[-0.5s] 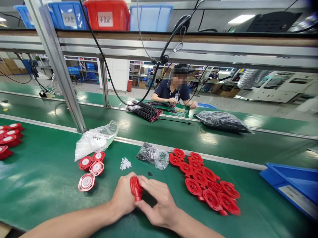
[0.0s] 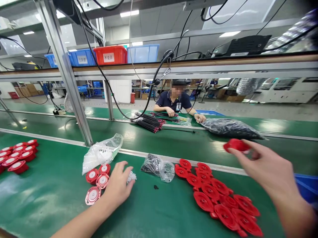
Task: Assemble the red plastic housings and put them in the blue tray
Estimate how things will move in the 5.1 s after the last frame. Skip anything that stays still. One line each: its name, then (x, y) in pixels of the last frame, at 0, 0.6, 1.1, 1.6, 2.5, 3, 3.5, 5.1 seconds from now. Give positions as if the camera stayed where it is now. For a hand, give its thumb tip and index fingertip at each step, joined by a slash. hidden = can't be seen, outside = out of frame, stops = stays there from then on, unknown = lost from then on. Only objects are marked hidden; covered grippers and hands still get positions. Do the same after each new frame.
red plastic housing with spout cover: (237, 146) outside outside outside outside hidden hidden hidden
red housing with white center: (104, 170) (120, 170) (148, 205) (144, 195) (145, 187) (140, 191) (137, 192) hidden
red cover with spout: (181, 171) (181, 171) (182, 172) (182, 164) (153, 170) (151, 182) (142, 197) hidden
left hand: (131, 179)/(133, 169) (119, 180)/(121, 173) (147, 220)/(151, 194) (153, 209)/(149, 192) (151, 201)/(142, 187) (153, 209)/(147, 197) (147, 203)/(142, 197) unknown
right hand: (233, 145)/(241, 141) (210, 160)/(209, 154) (184, 186)/(177, 165) (174, 170)/(179, 165) (159, 175)/(152, 168) (155, 195)/(151, 175) (147, 212)/(140, 190) outside

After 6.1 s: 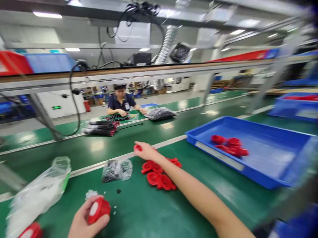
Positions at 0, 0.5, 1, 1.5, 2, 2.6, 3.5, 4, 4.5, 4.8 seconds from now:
red housing with white center: (98, 210) (89, 211) (90, 218) (88, 227) (87, 232) (96, 222) (158, 129) hidden hidden hidden
red housing with white center: (31, 233) (31, 233) (31, 233) (31, 233) (31, 233) (31, 233) hidden hidden hidden (76, 202)
red cover with spout: (138, 148) (109, 181) (101, 203) (96, 225) (95, 230) (101, 215) (159, 127) hidden hidden hidden
red cover with spout: (150, 153) (150, 153) (150, 153) (150, 153) (150, 153) (150, 153) (150, 153) (150, 153) (149, 151) (151, 145)
left hand: (107, 214)/(101, 199) (104, 213)/(99, 198) (109, 221)/(104, 214) (111, 233)/(110, 216) (111, 237)/(109, 226) (116, 229)/(113, 218) unknown
right hand: (136, 154)/(133, 144) (112, 192)/(107, 184) (106, 213)/(97, 196) (105, 236)/(88, 219) outside/(87, 223) (99, 224)/(98, 213) (155, 129)/(157, 127) (173, 129)/(174, 127) (146, 151)/(151, 148) (146, 147)/(150, 150)

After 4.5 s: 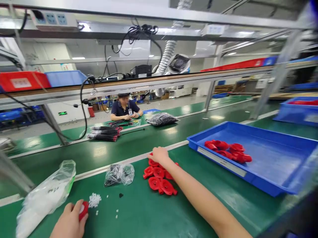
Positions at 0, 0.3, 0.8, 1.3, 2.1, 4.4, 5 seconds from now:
red housing with white center: hidden (81, 204) (91, 211) (95, 218) (95, 229) hidden hidden
red housing with white center: outside outside outside outside outside (100, 207) (96, 221)
red cover with spout: (152, 155) (153, 150) (113, 178) (106, 192) (97, 229) hidden hidden
red cover with spout: (154, 163) (154, 163) (154, 163) (154, 163) (154, 163) (130, 154) (105, 209)
right hand: (149, 156)/(153, 153) (149, 152)/(153, 155) (120, 185)/(113, 177) (112, 186)/(105, 189) outside/(94, 222) (137, 162)/(128, 152) (111, 223)/(99, 204)

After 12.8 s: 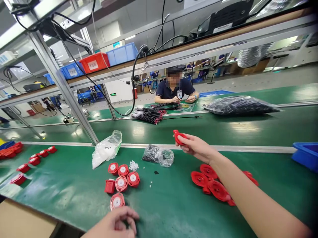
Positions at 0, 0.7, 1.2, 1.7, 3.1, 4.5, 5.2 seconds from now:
red cover with spout: (179, 138) (174, 141) (157, 154) (141, 179) (131, 188) outside hidden
red cover with spout: (208, 171) (208, 171) (208, 171) (208, 171) (208, 171) (208, 171) (215, 155)
red housing with white center: hidden (156, 210) (148, 189) (142, 187) (141, 192) outside hidden
left hand: outside/(138, 224) (162, 235)/(163, 206) (152, 185)/(153, 185) (156, 201)/(150, 190) (149, 198)/(147, 194) unknown
right hand: (176, 137)/(175, 141) (173, 141)/(172, 140) (162, 145)/(158, 150) (152, 197)/(141, 173) (143, 207)/(138, 182) outside (211, 163)/(211, 157)

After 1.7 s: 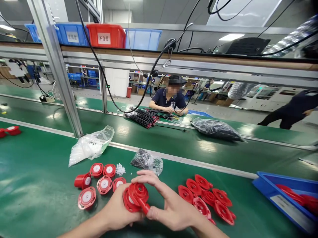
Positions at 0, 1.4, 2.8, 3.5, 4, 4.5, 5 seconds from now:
red cover with spout: (140, 195) (127, 206) (307, 174) hidden hidden hidden hidden
red cover with spout: (202, 181) (202, 181) (202, 181) (208, 173) (192, 153) (164, 163) (151, 168)
red housing with white center: (132, 199) (128, 203) (298, 177) hidden hidden hidden hidden
red housing with white center: (83, 180) (83, 180) hidden hidden (136, 172) (134, 186) (132, 183)
left hand: (147, 218)/(140, 203) (137, 212)/(135, 207) unknown
right hand: (147, 218)/(137, 184) (134, 230)/(134, 196) (290, 171)/(315, 172) (197, 178)/(198, 172) (185, 148)/(184, 148) (158, 160)/(156, 159) (156, 180)/(146, 162)

